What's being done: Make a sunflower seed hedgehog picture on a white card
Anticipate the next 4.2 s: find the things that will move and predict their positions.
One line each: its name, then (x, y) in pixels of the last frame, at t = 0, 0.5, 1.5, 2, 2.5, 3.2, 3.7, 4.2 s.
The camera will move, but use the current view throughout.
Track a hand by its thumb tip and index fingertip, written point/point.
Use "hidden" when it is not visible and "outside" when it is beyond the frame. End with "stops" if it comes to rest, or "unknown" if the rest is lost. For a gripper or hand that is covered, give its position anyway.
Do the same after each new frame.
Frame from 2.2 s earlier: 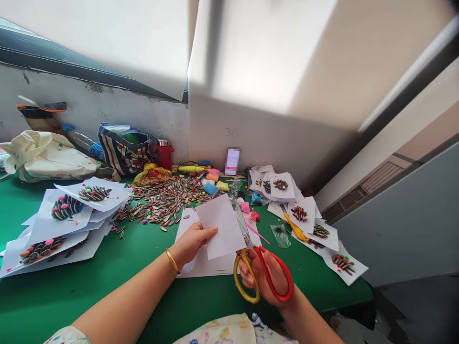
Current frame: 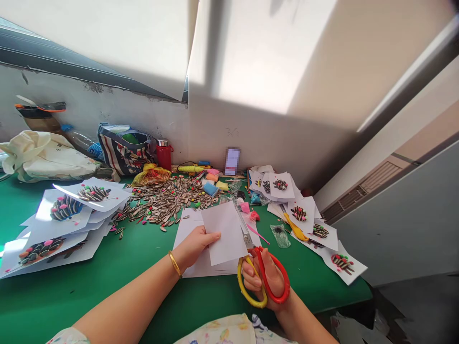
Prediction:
small white card: (224, 232) (225, 234) (221, 229) (221, 228) (220, 226) (216, 222) (223, 226) (220, 225)
small clear plastic bag: (280, 235) (280, 235) (280, 235) (280, 235) (276, 223) hidden hidden hidden
left hand: (223, 235)/(225, 233) (225, 237)/(225, 237) (222, 232)/(223, 230) (221, 230)/(222, 228) (220, 229)/(220, 226) (215, 225)/(216, 222) (224, 231)/(224, 231) (208, 219)/(211, 221)
right hand: (263, 246)/(252, 273) (267, 245)/(249, 259) (265, 241)/(264, 245) (272, 248)/(276, 246) (279, 219)/(277, 217) (271, 240)/(264, 223) (239, 228)/(236, 228) (231, 231)/(229, 234)

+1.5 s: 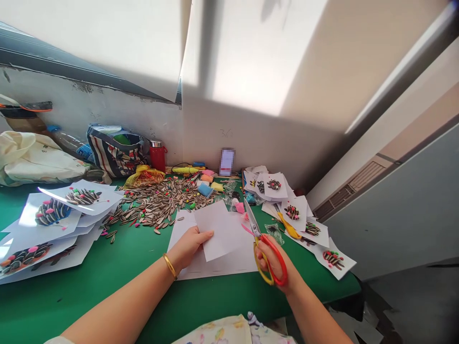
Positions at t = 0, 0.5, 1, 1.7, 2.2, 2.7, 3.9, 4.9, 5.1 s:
small white card: (216, 230) (215, 229) (215, 227) (211, 223) (218, 227) (215, 226) (221, 239) stops
small clear plastic bag: (274, 232) (274, 232) (269, 223) hidden hidden hidden hidden hidden hidden
left hand: (217, 233)/(218, 231) (216, 231)/(217, 229) (215, 230)/(215, 227) (210, 226)/(211, 223) (218, 232)/(219, 232) (202, 221)/(205, 222) (221, 256)/(225, 237) stops
right hand: (259, 241)/(258, 244) (266, 247)/(270, 245) (272, 219)/(271, 217) (265, 239)/(259, 223) (234, 228)/(230, 228) (226, 232)/(224, 235) (251, 212)/(249, 215) (264, 200)/(265, 196) (263, 207)/(266, 208)

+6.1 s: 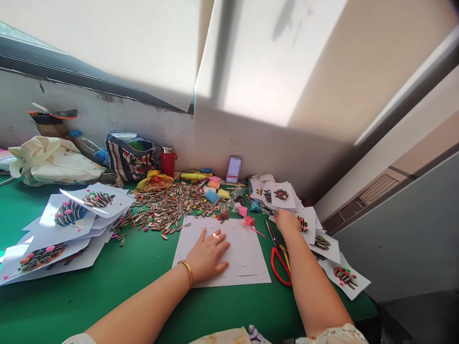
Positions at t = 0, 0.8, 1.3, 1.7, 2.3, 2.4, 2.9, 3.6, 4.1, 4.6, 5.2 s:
black pen: (271, 212) (241, 211) (233, 220) (230, 221) (243, 226) (236, 221) (239, 228) (232, 242) (231, 249) stops
left hand: (227, 265)/(231, 247) (228, 263)/(230, 245) (231, 260)/(232, 243) (228, 258)/(229, 243) (216, 257)/(219, 241) (216, 257)/(218, 240) (213, 261)/(216, 237) (204, 238)/(212, 238) (206, 247)/(212, 241) stops
right hand: (275, 216)/(276, 216) (239, 218)/(236, 216) (235, 225)/(230, 225) (235, 229)/(232, 218) (244, 226)/(235, 217) (239, 226)/(233, 216) (237, 226)/(230, 223) (221, 244)/(218, 244) (220, 251)/(217, 252) (219, 252)/(217, 254) (221, 247)/(219, 249)

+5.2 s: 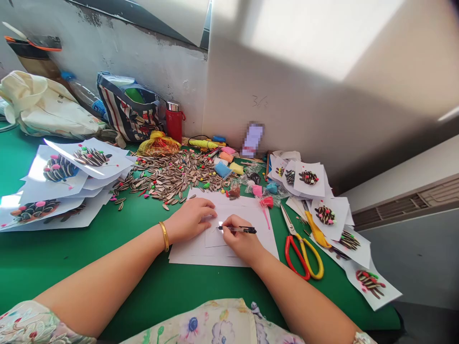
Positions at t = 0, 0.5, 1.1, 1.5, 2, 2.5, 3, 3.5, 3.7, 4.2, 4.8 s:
black pen: (237, 229) (238, 232) (235, 233) (240, 230) (241, 226) (240, 226) (243, 225) (244, 225) (247, 224) (239, 227) (244, 222)
left hand: (209, 224)/(216, 219) (209, 224)/(217, 218) (208, 224)/(216, 218) (208, 224)/(216, 218) (209, 224)/(216, 218) (209, 224)/(216, 218) (208, 224)/(216, 218) (208, 224)/(216, 218) (208, 223)/(216, 219) (212, 238)/(218, 218) (212, 238)/(219, 218)
right hand: (226, 228)/(223, 229) (225, 230)/(222, 232) (223, 233)/(219, 234) (229, 232)/(226, 233) (228, 225)/(225, 227) (228, 226)/(224, 226) (232, 224)/(229, 226) (233, 227)/(230, 231) (234, 225)/(231, 228) (227, 226)/(222, 226) (233, 219)/(228, 218)

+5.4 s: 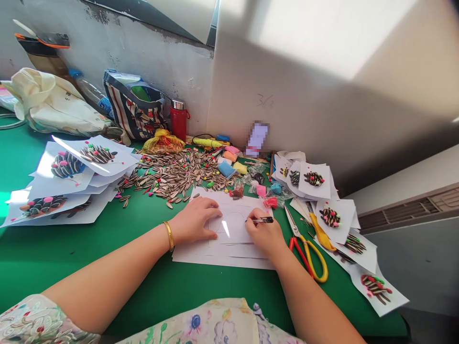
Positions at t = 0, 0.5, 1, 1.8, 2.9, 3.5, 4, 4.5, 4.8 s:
black pen: (260, 220) (256, 235) (251, 234) (267, 224) (245, 230) (246, 229) (267, 223) (249, 230) (243, 233)
right hand: (250, 221)/(249, 224) (241, 233)/(238, 233) (237, 233)/(233, 233) (255, 223)/(252, 226) (232, 228)/(226, 227) (233, 227)/(227, 226) (250, 214)/(247, 209) (235, 227)/(230, 227) (229, 233)/(223, 231)

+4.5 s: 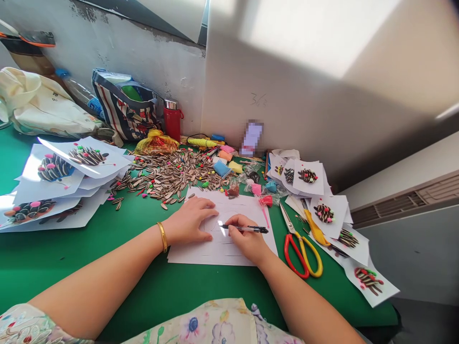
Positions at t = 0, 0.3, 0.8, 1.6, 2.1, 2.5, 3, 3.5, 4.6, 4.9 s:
black pen: (245, 228) (238, 232) (236, 233) (239, 231) (239, 231) (254, 223) stops
right hand: (231, 226)/(226, 226) (224, 232)/(219, 231) (222, 233)/(216, 231) (225, 230)/(221, 230) (226, 231)/(220, 231) (240, 221)/(236, 222) (242, 227)/(238, 229) stops

